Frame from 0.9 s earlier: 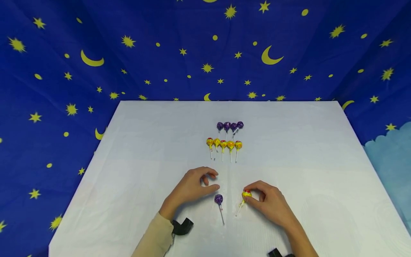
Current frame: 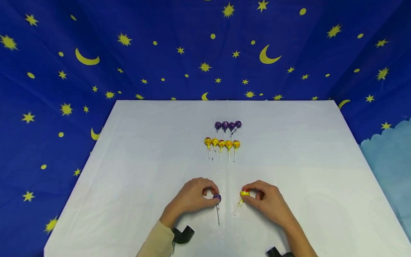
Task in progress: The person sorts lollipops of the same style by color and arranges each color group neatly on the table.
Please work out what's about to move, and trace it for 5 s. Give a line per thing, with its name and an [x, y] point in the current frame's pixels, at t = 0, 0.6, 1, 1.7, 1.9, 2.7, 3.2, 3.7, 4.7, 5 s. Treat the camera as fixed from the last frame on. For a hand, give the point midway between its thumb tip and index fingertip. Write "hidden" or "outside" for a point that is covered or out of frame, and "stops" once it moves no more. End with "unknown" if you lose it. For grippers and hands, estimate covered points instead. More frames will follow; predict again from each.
yellow lollipop: [244, 195] [245, 190] [245, 184] [248, 162] [248, 158] [243, 147] stops
purple lollipop: [217, 201] [216, 201] [216, 201] [216, 201] [216, 201] [216, 201] [215, 200] [217, 198] [208, 160] [208, 146]
left hand: [217, 199] [217, 200] [217, 200] [217, 200] [217, 200] [217, 200] [216, 200] [218, 196] [207, 158] [206, 143]
right hand: [242, 194] [244, 190] [244, 183] [248, 161] [247, 156] [242, 145] stops

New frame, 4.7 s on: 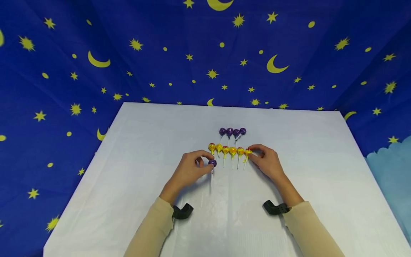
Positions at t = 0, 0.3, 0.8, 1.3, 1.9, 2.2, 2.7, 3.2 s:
purple lollipop: [213, 166] [213, 151] [212, 139] [212, 134] [215, 129] [214, 129] [215, 132] [215, 132]
left hand: [212, 163] [211, 148] [212, 137] [211, 130] [214, 126] [213, 125] [214, 129] [215, 129]

